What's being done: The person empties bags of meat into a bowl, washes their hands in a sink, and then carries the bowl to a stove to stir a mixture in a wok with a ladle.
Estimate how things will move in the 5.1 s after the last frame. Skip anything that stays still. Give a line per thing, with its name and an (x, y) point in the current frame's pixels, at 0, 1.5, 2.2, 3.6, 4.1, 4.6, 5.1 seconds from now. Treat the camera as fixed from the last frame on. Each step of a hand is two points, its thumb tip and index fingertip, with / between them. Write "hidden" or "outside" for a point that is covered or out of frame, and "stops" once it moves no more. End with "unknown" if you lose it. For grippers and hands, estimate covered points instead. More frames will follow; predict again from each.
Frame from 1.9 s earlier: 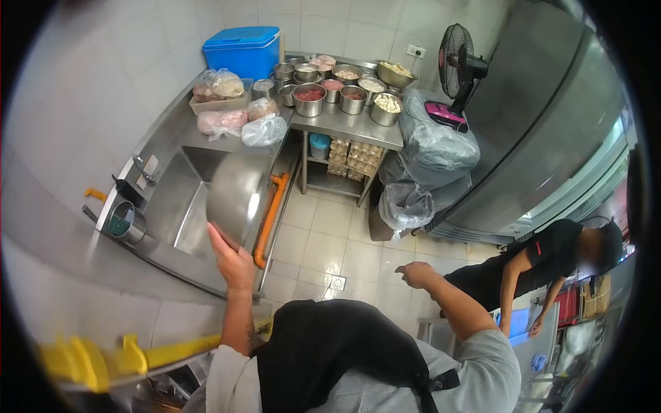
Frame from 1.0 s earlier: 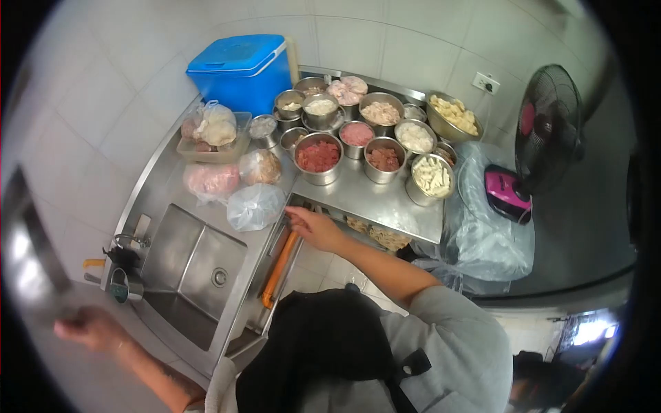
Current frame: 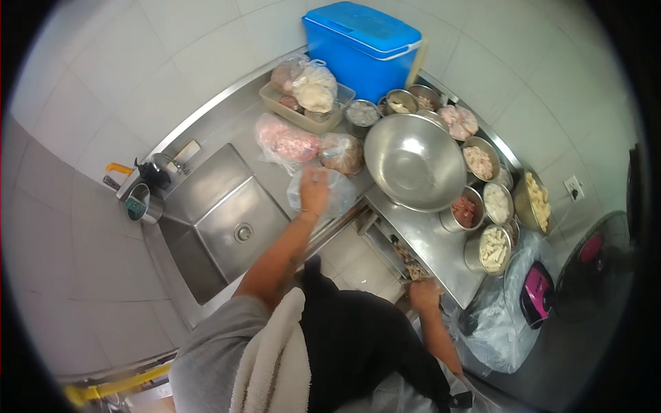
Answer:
clear bag of minced meat: (299, 146) (299, 146) (299, 146) (294, 116) (272, 141) (403, 149) (433, 180)
clear outer plastic bag: (285, 141) (273, 147) (280, 156) (265, 149) stops
left hand: (325, 169)/(311, 161) (265, 123)/(250, 105) (249, 117)/(250, 119) (253, 112)/(256, 113) (266, 111)/(269, 108) (416, 118)/(406, 118) (416, 170)/(404, 144)
right hand: (413, 284)/(415, 275) (269, 147)/(273, 146) (292, 163)/(298, 163) (283, 97)/(276, 99) (279, 138)/(275, 117) (409, 129)/(414, 136) (456, 159)/(454, 166)

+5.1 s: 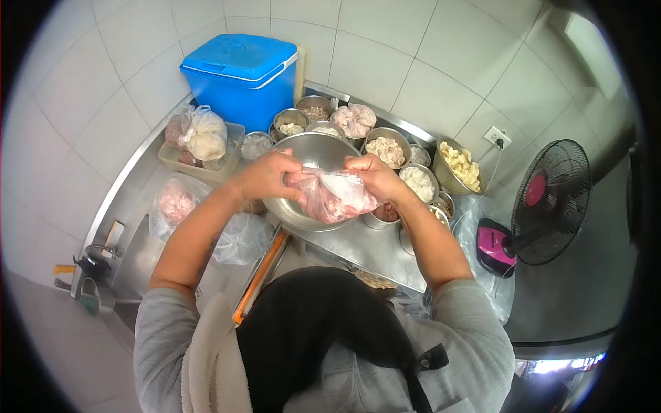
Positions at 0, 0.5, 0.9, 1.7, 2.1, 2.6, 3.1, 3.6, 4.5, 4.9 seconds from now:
clear bag of minced meat: (333, 195) (301, 185) (313, 174) (318, 168) (324, 165) (307, 164) (309, 164) (307, 153) (299, 146) (306, 169)
left hand: (302, 200)/(282, 179) (282, 158)/(266, 167) (310, 165)/(297, 166) (310, 151)/(302, 152) (316, 171)/(311, 162) (294, 138)/(282, 149) (293, 147)/(285, 147) (294, 137)/(286, 142) (271, 135)/(272, 133) (264, 165)/(251, 150)
right hand: (343, 172)/(343, 179) (328, 204)/(329, 183) (331, 156)/(334, 158) (337, 157)/(339, 158) (343, 142)/(340, 139) (323, 165)/(319, 161) (325, 164)/(326, 163) (330, 143)/(327, 146) (326, 128)/(330, 122) (328, 150)/(333, 150)

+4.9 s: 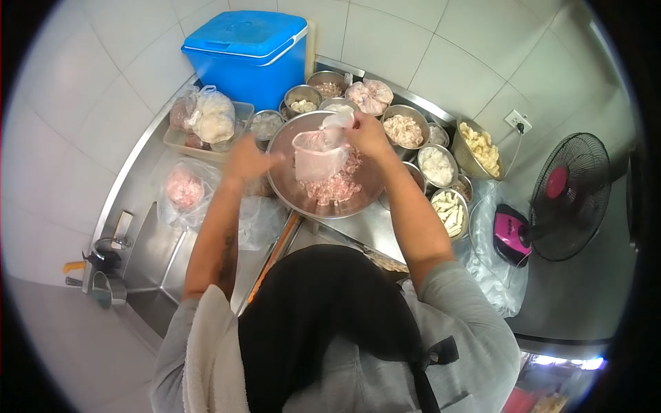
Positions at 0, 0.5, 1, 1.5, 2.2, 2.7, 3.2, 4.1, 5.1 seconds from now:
clear bag of minced meat: (321, 151) (327, 150) (321, 151) (313, 161) (319, 164) (322, 164) (286, 135) (430, 309) hidden
left hand: (276, 148)/(261, 131) (295, 157)/(292, 142) (318, 133)/(317, 130) (316, 136)/(319, 142) (320, 128)/(321, 133) (320, 138)/(326, 143) (267, 106)/(277, 108) (283, 209)/(278, 193) (165, 188)/(161, 183)
right hand: (345, 130)/(350, 129) (348, 130)/(353, 128) (347, 141)/(344, 141) (334, 150)/(327, 127) (329, 146)/(329, 135) (335, 137)/(332, 134) (337, 142)/(353, 111) (418, 320)/(425, 314) (184, 201)/(186, 173)

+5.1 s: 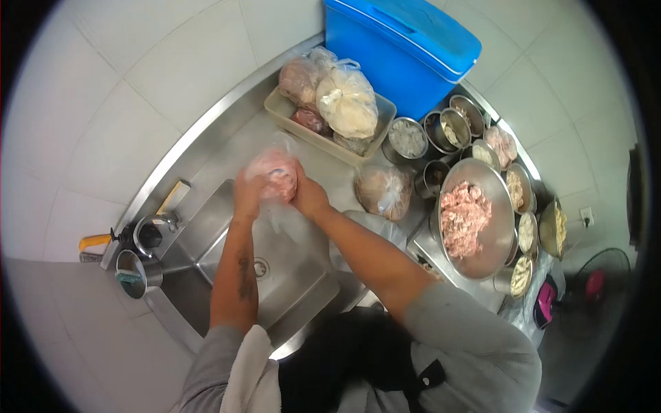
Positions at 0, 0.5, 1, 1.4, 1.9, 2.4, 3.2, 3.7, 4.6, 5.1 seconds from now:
clear bag of minced meat: (274, 176) (235, 262) (312, 329) (300, 222) (300, 188) (300, 195) (298, 205) (297, 210) (495, 208) (525, 215)
clear outer plastic bag: (277, 191) (402, 273) (459, 343) hidden hidden hidden hidden hidden hidden hidden
left hand: (263, 174)/(251, 162) (231, 275)/(231, 256) (311, 328)/(311, 309) (300, 211)/(281, 206) (287, 176)/(281, 162) (287, 178)/(288, 178) (286, 186)/(284, 184) (275, 194)/(275, 191) (490, 200)/(493, 186) (548, 202)/(550, 202)
right hand: (289, 200)/(298, 163) (426, 283)/(422, 281) (456, 348)/(462, 348) (430, 316)/(431, 306) (315, 200)/(304, 178) (310, 201)/(311, 193) (315, 218)/(305, 205) (322, 217)/(323, 213) (511, 177)/(506, 181) (527, 196)/(523, 198)

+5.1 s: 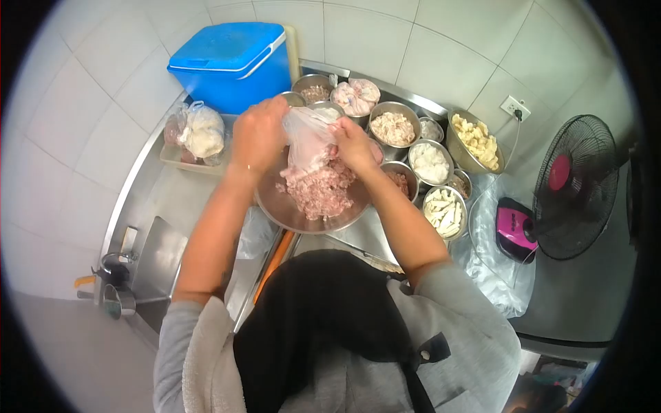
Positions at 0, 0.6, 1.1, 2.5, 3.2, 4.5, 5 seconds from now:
large stainless steel mixing bowl: (313, 184) (313, 177) (318, 177) (389, 324) outside outside outside
clear bag of minced meat: (309, 139) (335, 165) (433, 301) hidden hidden hidden hidden
left hand: (280, 112)/(283, 110) (277, 198)/(280, 197) (287, 200)/(298, 201) (324, 321)/(333, 314) (361, 363)/(378, 359) outside outside
right hand: (335, 122)/(334, 126) (365, 165)/(364, 155) (433, 312)/(437, 310) (389, 359)/(390, 343) outside outside outside

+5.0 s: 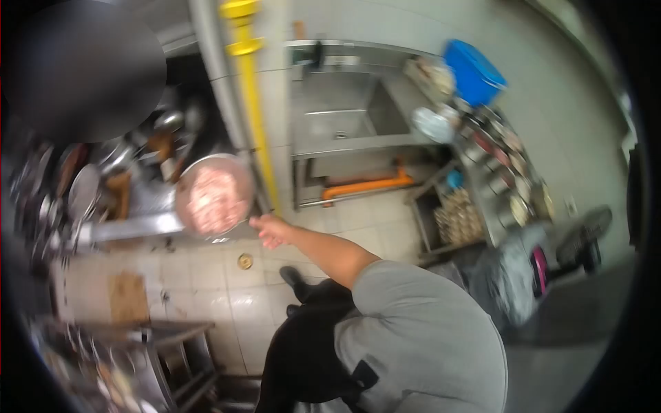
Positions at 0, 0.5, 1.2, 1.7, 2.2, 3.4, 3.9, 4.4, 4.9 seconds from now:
knotted white plastic bag: (435, 125) (435, 125) (430, 113) (412, 90) (415, 79) (416, 95) (402, 106) (415, 109) (402, 99)
left hand: (265, 367)/(263, 364) (277, 320)/(272, 319) (365, 93)/(359, 90) (345, 58)/(346, 59) (342, 70)/(337, 62) (324, 235)/(314, 236) (319, 160)/(315, 153) (405, 118)/(400, 101) (389, 114)/(381, 108)
right hand: (258, 223)/(260, 223) (422, 172)/(424, 164) (439, 102)/(441, 104) (425, 87)/(426, 85) (346, 59)/(348, 54) (417, 81)/(414, 86) (396, 82)/(393, 87) (399, 79)/(396, 85) (385, 99)/(387, 94)

